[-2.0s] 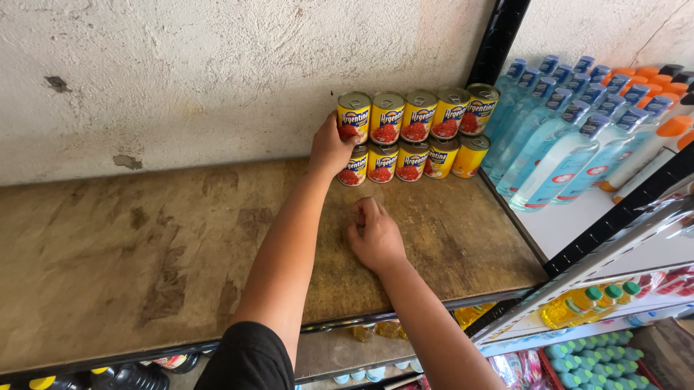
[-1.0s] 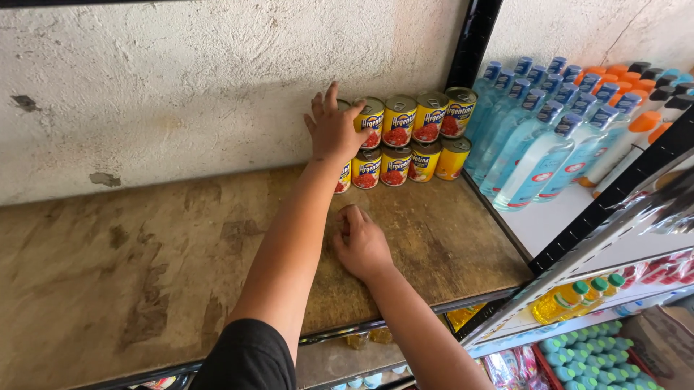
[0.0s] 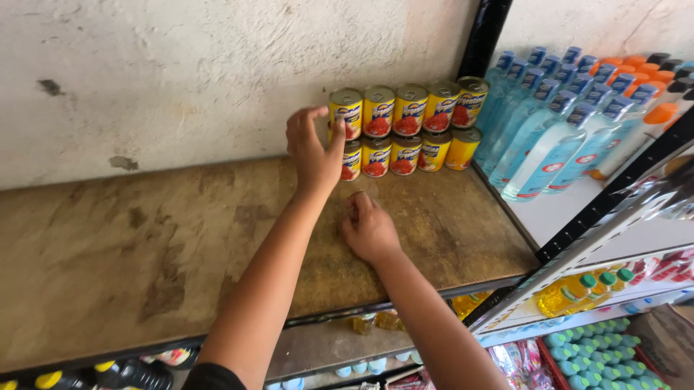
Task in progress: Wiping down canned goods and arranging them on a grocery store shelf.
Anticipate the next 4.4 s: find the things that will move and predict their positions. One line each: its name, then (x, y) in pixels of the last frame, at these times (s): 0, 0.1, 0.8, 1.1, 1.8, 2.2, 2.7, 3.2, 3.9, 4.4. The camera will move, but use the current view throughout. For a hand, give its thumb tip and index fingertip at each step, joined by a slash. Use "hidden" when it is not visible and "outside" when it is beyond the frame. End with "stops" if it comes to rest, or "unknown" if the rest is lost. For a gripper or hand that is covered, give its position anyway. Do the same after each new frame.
left hand: (342, 123)/(327, 111) (339, 150)/(326, 141) (265, 310)/(256, 298) outside outside outside outside outside outside outside
right hand: (345, 222)/(350, 206) (346, 221)/(351, 206) (279, 315)/(269, 299) outside outside outside outside outside outside outside

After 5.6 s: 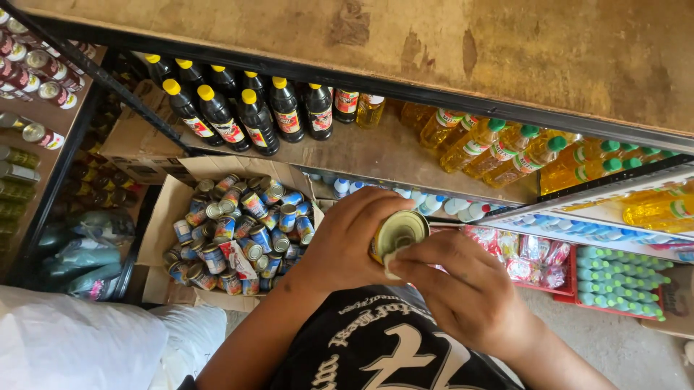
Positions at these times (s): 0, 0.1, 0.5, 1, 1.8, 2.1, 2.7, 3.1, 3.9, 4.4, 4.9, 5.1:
yellow Argentina corned beef can: (398, 238) (399, 240) (405, 232) (391, 234) (374, 236) (373, 232) (376, 240) (373, 237) (355, 232) (342, 224) (310, 223) (298, 224)
small white wiping rag: (395, 261) (403, 256) (392, 265) (395, 251) (387, 238) (366, 258) (394, 234) (382, 257) (367, 246) (353, 255) (326, 255) (322, 222)
left hand: (411, 264)/(410, 202) (412, 258)/(410, 203) (410, 252)/(413, 199) (406, 256)/(399, 200) (397, 258)/(382, 204) (386, 258)/(378, 202) (396, 261)/(381, 208) (387, 257)/(377, 204) (343, 196)/(369, 188) (309, 182)/(345, 188) (282, 185)/(314, 189) (273, 184)/(304, 184)
right hand: (406, 278)/(399, 268) (426, 264)/(409, 250) (412, 277)/(398, 265) (416, 258)/(397, 249) (404, 251)/(385, 236) (376, 267)/(359, 260) (402, 244)/(384, 234) (395, 266)/(377, 259) (358, 250)/(351, 234) (355, 261)/(333, 253) (324, 256)/(296, 250) (314, 218)/(291, 215)

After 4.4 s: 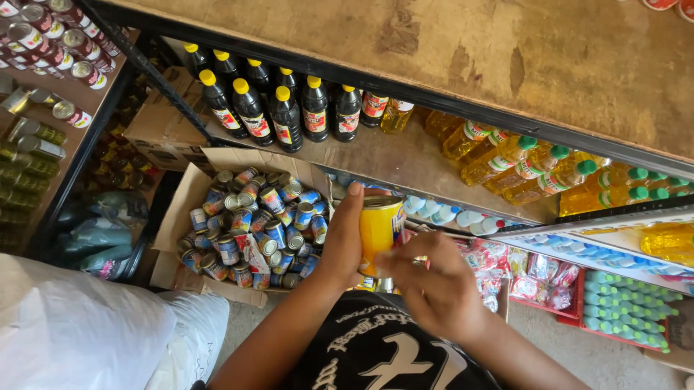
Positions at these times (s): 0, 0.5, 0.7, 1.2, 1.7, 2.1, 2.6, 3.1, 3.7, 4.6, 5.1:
yellow Argentina corned beef can: (382, 233) (351, 229) (339, 229) (323, 227) (329, 225) (356, 231) (396, 230) (405, 230) (403, 227) (407, 237) (385, 236)
small white wiping rag: (386, 263) (349, 259) (344, 225) (314, 222) (321, 213) (362, 213) (396, 196) (419, 195) (421, 206) (435, 245) (403, 219)
left hand: (352, 188)/(386, 196) (325, 189)/(355, 195) (318, 188)/(346, 190) (304, 181)/(334, 186) (311, 179)/(338, 188) (343, 184)/(366, 194) (379, 185)/(400, 195) (402, 187)/(401, 188) (401, 180)/(399, 183) (389, 199)/(392, 197) (372, 192)/(381, 195)
right hand: (399, 272)/(379, 263) (368, 265)/(343, 257) (361, 226)/(340, 222) (333, 214)/(312, 217) (332, 210)/(316, 206) (367, 215)/(361, 205) (407, 199)/(400, 189) (424, 198)/(420, 191) (420, 213)/(417, 201) (438, 254)/(432, 237) (403, 228)/(402, 207)

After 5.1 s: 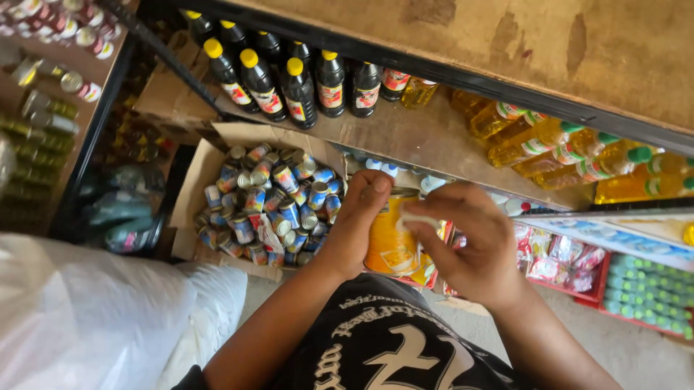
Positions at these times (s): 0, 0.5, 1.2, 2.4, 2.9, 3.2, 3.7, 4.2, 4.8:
yellow Argentina corned beef can: (393, 233) (364, 233) (394, 249) (318, 203) (287, 189) (277, 196) (286, 196) (291, 194) (285, 182)
small white wiping rag: (413, 220) (387, 209) (414, 263) (314, 236) (259, 221) (274, 180) (266, 191) (268, 195) (258, 206)
left hand: (379, 186)/(389, 188) (369, 183)/(375, 184) (388, 201)/(397, 203) (325, 169)/(341, 157) (284, 141)/(303, 148) (274, 138)/(301, 154) (283, 142)/(306, 158) (285, 139)/(307, 155) (276, 127)/(303, 149)
right hand: (413, 229)/(413, 207) (381, 211)/(387, 195) (409, 269)/(412, 250) (312, 243)/(313, 224) (263, 232)/(258, 214) (281, 189)/(277, 171) (270, 199)/(267, 183) (272, 202)/(270, 188) (266, 216)/(261, 199)

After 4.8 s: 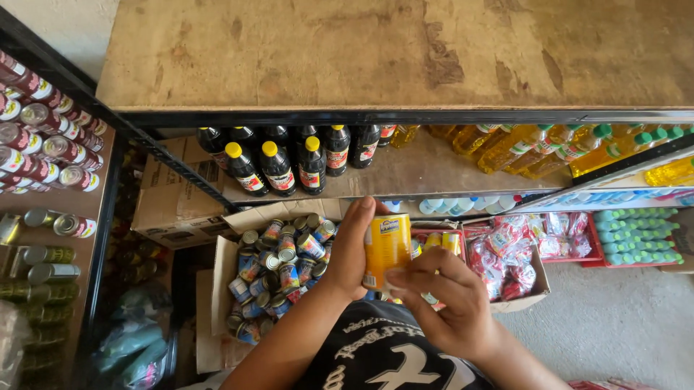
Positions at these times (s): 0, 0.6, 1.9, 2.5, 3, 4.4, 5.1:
yellow Argentina corned beef can: (386, 251) (395, 255) (396, 261) (395, 250) (395, 252) (383, 244) (402, 248)
small white wiping rag: (393, 282) (400, 270) (409, 246) (417, 244) (422, 232) (391, 275) (405, 269)
left hand: (366, 206)/(387, 217) (384, 209)/(385, 207) (389, 233)/(398, 213) (376, 219)/(391, 207) (381, 219)/(390, 210) (360, 214)/(371, 208) (391, 237)/(394, 193)
right hand: (403, 289)/(395, 274) (396, 270)/(398, 267) (414, 254)/(407, 240) (431, 247)/(432, 229) (436, 231)/(433, 217) (388, 290)/(388, 281) (411, 279)/(411, 262)

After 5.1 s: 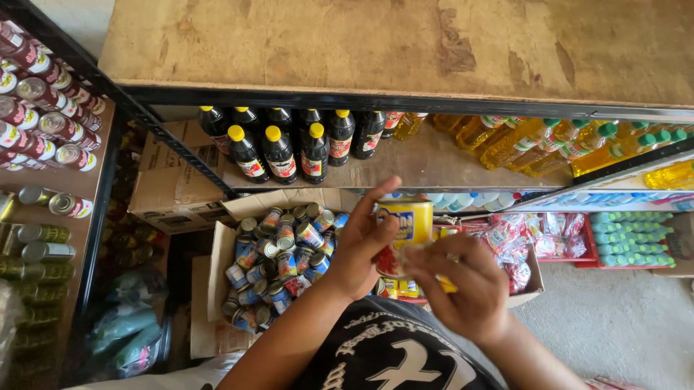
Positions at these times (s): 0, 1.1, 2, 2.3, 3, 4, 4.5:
yellow Argentina corned beef can: (403, 237) (397, 259) (393, 259) (396, 252) (398, 254) (398, 248) (396, 240)
small white wiping rag: (406, 258) (422, 248) (415, 241) (406, 266) (401, 225) (398, 224) (394, 243)
left hand: (393, 225)/(397, 182) (387, 227)/(402, 214) (378, 238)/(395, 218) (374, 214)/(398, 213) (381, 211)/(392, 210) (380, 211)/(396, 207) (375, 211)/(396, 202)
right hand: (412, 268)/(412, 251) (419, 255)/(421, 246) (415, 246)/(418, 236) (409, 269)/(407, 256) (405, 227)/(405, 215) (404, 228)/(401, 216) (398, 248)/(396, 238)

